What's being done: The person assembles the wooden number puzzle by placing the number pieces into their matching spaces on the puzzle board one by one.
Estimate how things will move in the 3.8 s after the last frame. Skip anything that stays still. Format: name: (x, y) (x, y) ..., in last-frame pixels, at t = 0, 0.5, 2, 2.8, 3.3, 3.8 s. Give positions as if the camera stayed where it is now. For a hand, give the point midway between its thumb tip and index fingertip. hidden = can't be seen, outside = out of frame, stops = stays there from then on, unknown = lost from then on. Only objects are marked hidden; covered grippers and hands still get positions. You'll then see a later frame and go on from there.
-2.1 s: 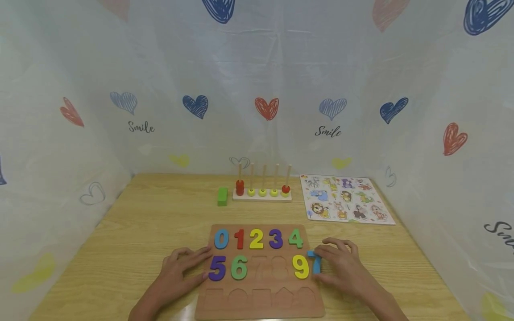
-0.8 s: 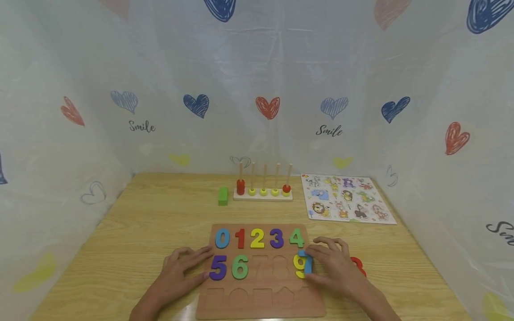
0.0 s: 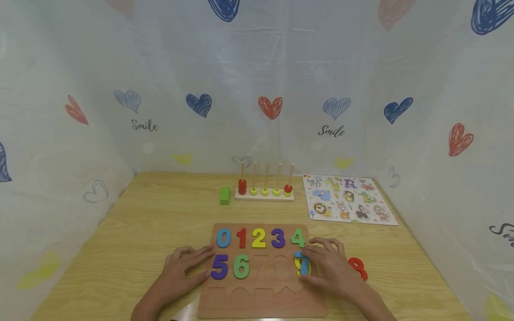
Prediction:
blue wooden number 7: (304, 262) (298, 262) (281, 264) (271, 265) (263, 265) (261, 266)
right hand: (297, 270) (293, 270) (275, 271) (265, 272) (258, 272) (257, 274)

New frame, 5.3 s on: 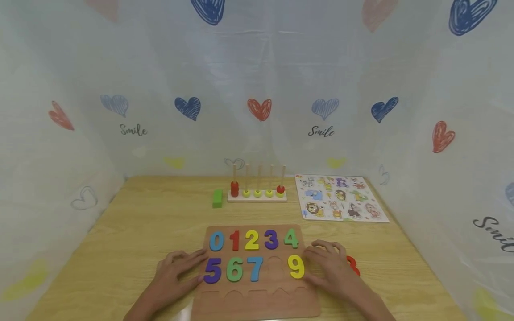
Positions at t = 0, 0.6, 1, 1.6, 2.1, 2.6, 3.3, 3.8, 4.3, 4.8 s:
red wooden number 8: (350, 267) (350, 267) (350, 267) (350, 267) (348, 268) (338, 266) (325, 264) (315, 263) (303, 263) (293, 265)
right hand: (300, 269) (317, 267) (329, 269) (343, 271) (342, 272) (331, 271) (319, 269) (309, 269) (297, 270) (287, 272)

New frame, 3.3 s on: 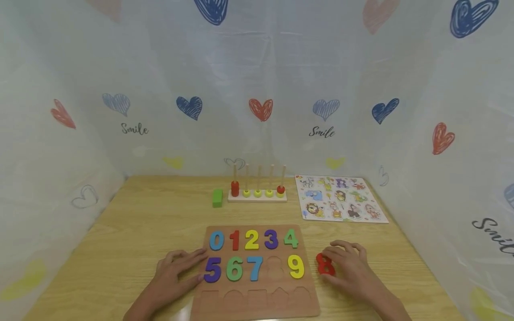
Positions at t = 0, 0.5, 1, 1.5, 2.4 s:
red wooden number 8: (325, 264) (315, 263) (303, 263) (293, 264) (281, 265)
right hand: (319, 269) (309, 269) (297, 269) (287, 272) (274, 272)

